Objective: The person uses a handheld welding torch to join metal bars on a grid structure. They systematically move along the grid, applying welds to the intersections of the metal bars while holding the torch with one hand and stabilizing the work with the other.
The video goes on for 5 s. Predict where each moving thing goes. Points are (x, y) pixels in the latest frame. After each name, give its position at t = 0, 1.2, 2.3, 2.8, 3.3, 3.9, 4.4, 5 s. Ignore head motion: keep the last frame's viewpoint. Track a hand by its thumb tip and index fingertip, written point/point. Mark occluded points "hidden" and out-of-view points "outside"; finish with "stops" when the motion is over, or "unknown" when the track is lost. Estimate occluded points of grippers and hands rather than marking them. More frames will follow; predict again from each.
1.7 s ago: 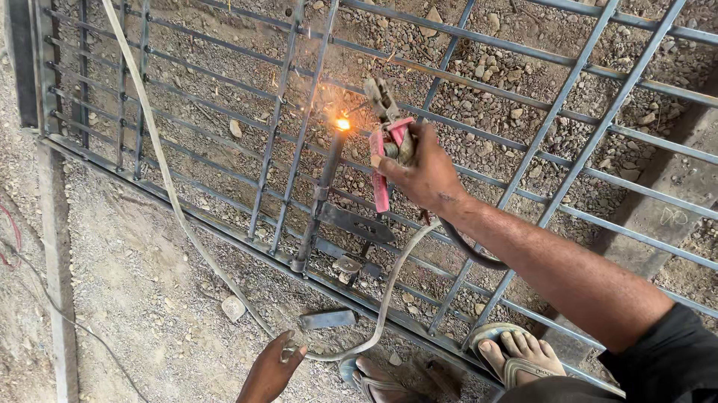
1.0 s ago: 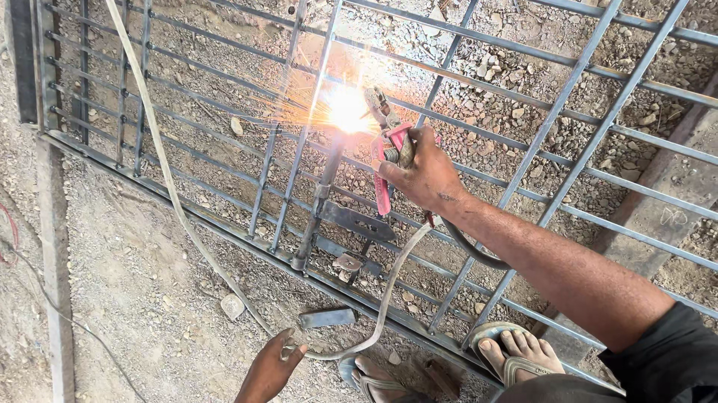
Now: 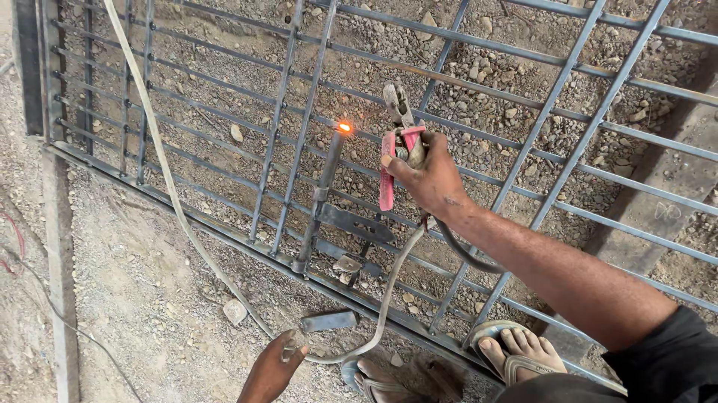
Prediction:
pink-handled welding electrode holder with cable: (403, 143) (406, 151) (402, 156) (300, 74) (356, 141) (384, 139) (375, 142) (366, 145)
left hand: (305, 348)/(288, 332) (309, 345)/(293, 329) (342, 336)/(333, 297) (361, 395)/(350, 338) (486, 335)/(489, 313) (562, 319)/(555, 270) (548, 315)/(544, 268) (546, 309)/(541, 267)
right hand: (386, 161)/(422, 139) (390, 166)/(427, 145) (396, 182)/(410, 159) (301, 105)/(316, 55) (363, 162)/(362, 121) (392, 162)/(379, 111) (385, 165)/(373, 122) (369, 156)/(367, 134)

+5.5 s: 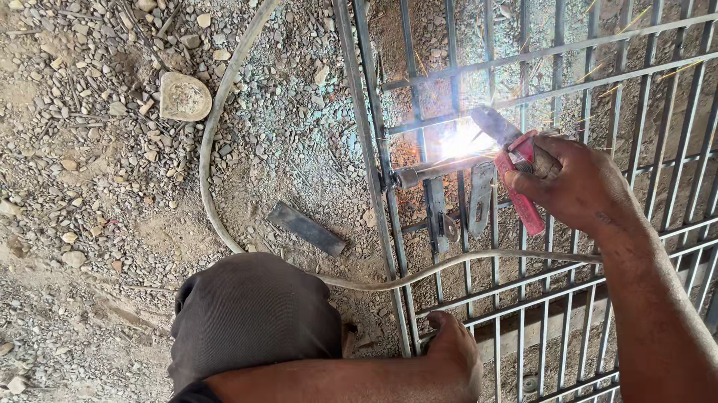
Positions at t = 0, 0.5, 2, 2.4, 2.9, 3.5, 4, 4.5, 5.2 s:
pink-handled welding electrode holder with cable: (516, 158) (559, 152) (577, 148) (598, 154) (600, 146) (594, 142) (581, 148) (578, 154) (568, 154)
left hand: (456, 378)/(448, 348) outside/(449, 355) (458, 396)/(448, 350) (455, 374)/(456, 347) (455, 370)/(461, 347) (459, 385)/(461, 346) (452, 379)/(460, 347) (452, 378)/(458, 350) (459, 388)/(460, 352)
right hand: (511, 181)/(526, 145) (547, 179)/(582, 136) (556, 174)/(589, 141) (591, 167)/(600, 144) (591, 165)/(611, 141) (583, 168)/(616, 126) (568, 174)/(603, 131) (571, 171)/(580, 142) (554, 171)/(572, 145)

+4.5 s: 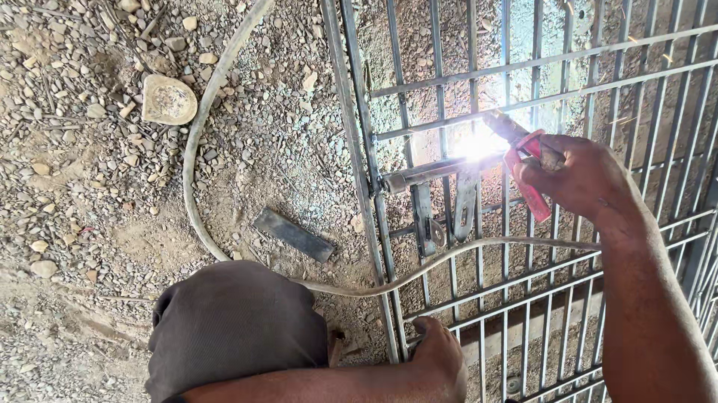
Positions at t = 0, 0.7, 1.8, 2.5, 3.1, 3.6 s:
pink-handled welding electrode holder with cable: (526, 154) (518, 155) (487, 161) (449, 173) (462, 177) (464, 186)
left hand: (427, 379)/(432, 352) (435, 389)/(433, 353) (434, 400)/(429, 360) (439, 391)/(438, 356) (438, 383)/(444, 358) (440, 383)/(439, 353)
right hand: (521, 170)/(527, 144) (506, 171)/(521, 147) (478, 186)/(505, 149) (445, 200)/(465, 153) (456, 196)/(458, 162) (458, 197)/(446, 164)

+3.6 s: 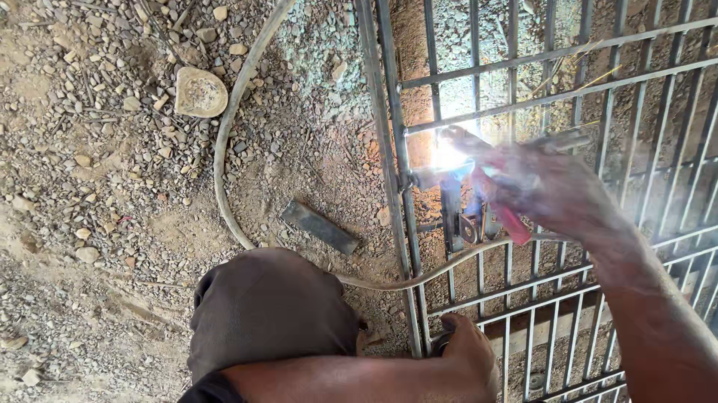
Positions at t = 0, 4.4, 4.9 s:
pink-handled welding electrode holder with cable: (494, 176) outside outside
left hand: (465, 381)/(464, 350) (255, 353)/(253, 250) outside
right hand: (487, 187)/(474, 153) (418, 136)/(440, 53) (475, 339)/(469, 262)

